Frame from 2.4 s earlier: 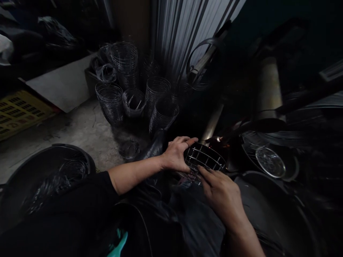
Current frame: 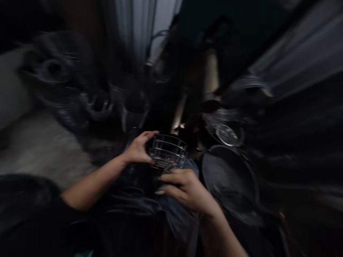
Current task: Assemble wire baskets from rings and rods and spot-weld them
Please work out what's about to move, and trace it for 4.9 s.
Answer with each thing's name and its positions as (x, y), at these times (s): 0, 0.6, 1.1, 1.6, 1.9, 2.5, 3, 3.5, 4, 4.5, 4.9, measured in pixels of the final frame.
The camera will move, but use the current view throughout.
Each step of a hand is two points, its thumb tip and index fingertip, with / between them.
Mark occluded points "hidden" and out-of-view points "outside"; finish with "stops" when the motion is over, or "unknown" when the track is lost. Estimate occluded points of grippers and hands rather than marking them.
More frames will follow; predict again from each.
round wire basket: (168, 153) (172, 148) (168, 149) (164, 150) (162, 150) (167, 158) (169, 154) (178, 140) (178, 136) (179, 129) (177, 130)
left hand: (156, 162)/(158, 132) (166, 150)/(164, 128) unknown
right hand: (158, 187)/(155, 184) (171, 185)/(169, 180) (178, 187)/(176, 179) (187, 186)/(181, 177) (187, 189)/(182, 179) (180, 196)/(176, 188) (171, 167)/(168, 160) (179, 150)/(176, 147) (180, 142)/(177, 139) (190, 140)/(193, 132) (174, 165)/(174, 152)

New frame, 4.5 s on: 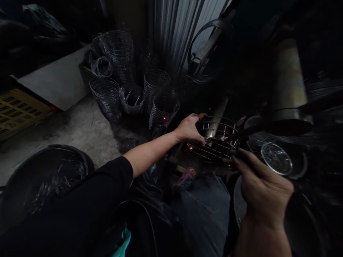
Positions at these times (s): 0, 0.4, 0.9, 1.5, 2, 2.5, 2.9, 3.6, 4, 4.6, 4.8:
round wire basket: (215, 140) (212, 140) (201, 164) (210, 159) (212, 159) (217, 151) (217, 150) (215, 139) (210, 140) (199, 163) (202, 167)
left hand: (205, 146)/(207, 116) (196, 149)/(189, 123) (192, 174)/(194, 137) (205, 161)/(206, 134) (203, 164)/(205, 133) (210, 159)/(210, 126) (212, 155)/(211, 124) (214, 145)/(211, 112) (196, 148)/(187, 122) (187, 172)/(194, 136) (193, 176)/(199, 140)
right hand: (234, 160)/(240, 150) (205, 184)/(206, 168) (196, 174)/(191, 169) (209, 170)/(201, 165) (211, 171)/(204, 165) (217, 160)/(211, 156) (218, 156)/(212, 152) (214, 171)/(213, 164) (201, 198)/(196, 191) (188, 199)/(185, 190) (196, 178)/(190, 178)

